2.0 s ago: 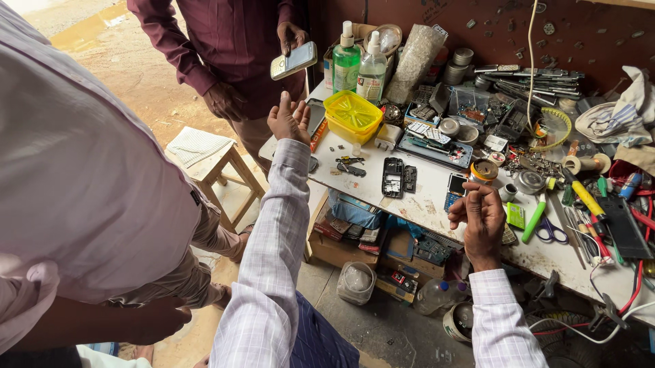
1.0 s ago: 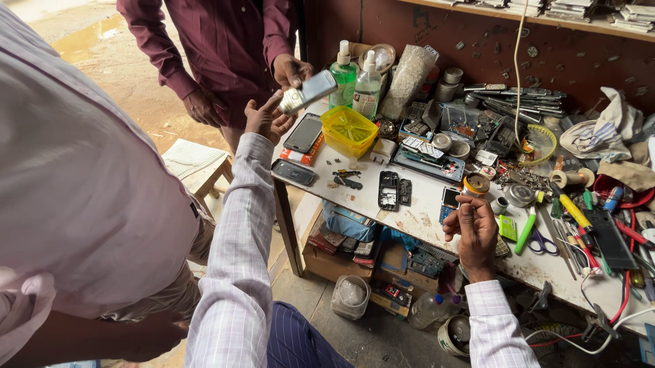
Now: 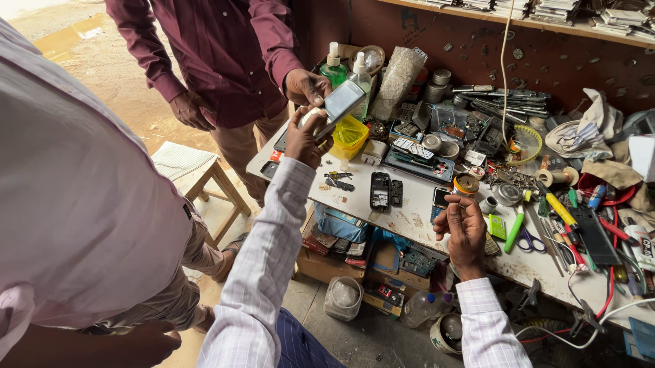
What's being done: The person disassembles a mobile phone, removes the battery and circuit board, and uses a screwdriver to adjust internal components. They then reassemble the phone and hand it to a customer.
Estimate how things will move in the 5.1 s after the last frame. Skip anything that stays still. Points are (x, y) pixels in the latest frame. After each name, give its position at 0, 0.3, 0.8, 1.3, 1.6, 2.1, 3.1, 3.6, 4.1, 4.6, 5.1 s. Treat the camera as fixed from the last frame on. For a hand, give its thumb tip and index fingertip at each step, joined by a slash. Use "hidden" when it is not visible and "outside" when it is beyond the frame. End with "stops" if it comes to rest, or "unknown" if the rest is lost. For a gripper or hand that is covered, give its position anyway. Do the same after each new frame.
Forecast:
gold keypad mobile phone: (334, 108) (342, 116) (351, 124) (353, 129) (369, 132) (431, 185) (432, 187) (441, 191) (433, 189) (416, 187) (424, 183)
left hand: (323, 111)/(303, 107) (333, 120)/(310, 115) (341, 131)/(308, 126) (344, 137)/(312, 126) (360, 145)/(338, 130) (419, 193)/(407, 177) (423, 198)/(412, 184) (431, 202)/(424, 187) (423, 193)/(429, 175) (397, 180)/(432, 174) (407, 182)/(441, 180)
right hand: (453, 206)/(446, 199) (452, 205)/(446, 200) (453, 205)/(447, 199) (454, 205)/(448, 199) (453, 205)/(447, 198) (447, 207)/(443, 199) (451, 206)/(455, 189) (456, 207)/(452, 197) (443, 212)/(445, 193) (419, 220)/(426, 197) (425, 215)/(437, 196)

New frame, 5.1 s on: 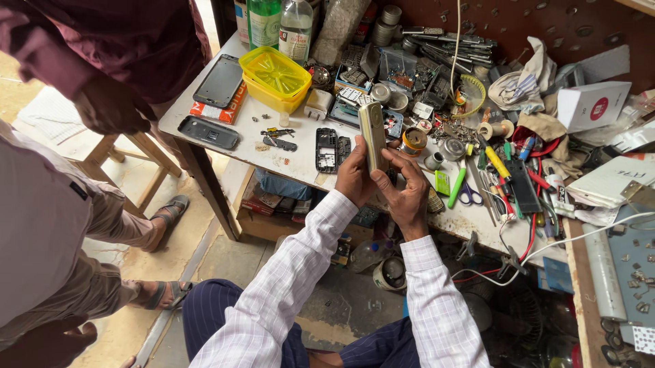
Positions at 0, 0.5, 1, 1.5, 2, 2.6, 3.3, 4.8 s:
gold keypad mobile phone: (372, 138) (372, 139) (374, 143) (374, 149) (371, 151) (372, 140) (377, 142) (364, 140)
phone back cover with white inside: (378, 136) (398, 132) (408, 136) (410, 137) (414, 138) (404, 137) (384, 140) (426, 138)
left hand: (354, 137)/(388, 134) (348, 134)/(380, 129) (347, 133)/(380, 130) (354, 140)/(368, 137) (349, 137)/(369, 135) (352, 138)/(372, 129) (364, 140)/(380, 122) (341, 134)/(368, 121)
right hand: (373, 173)/(385, 152) (399, 172)/(404, 149) (414, 172)/(414, 147) (416, 172)/(416, 146) (416, 175)/(420, 145) (403, 173)/(409, 149) (384, 173)/(392, 148) (441, 170)/(421, 147)

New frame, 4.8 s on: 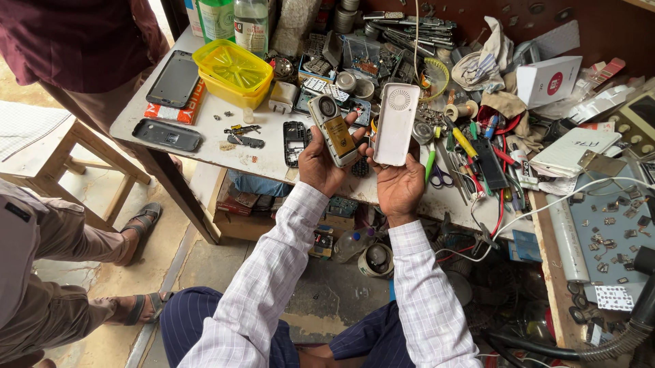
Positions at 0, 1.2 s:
phone back cover with white inside: (395, 124) (370, 130)
left hand: (310, 127)/(337, 112) (327, 129)/(337, 107)
right hand: (412, 155)/(391, 134) (390, 162)/(392, 133)

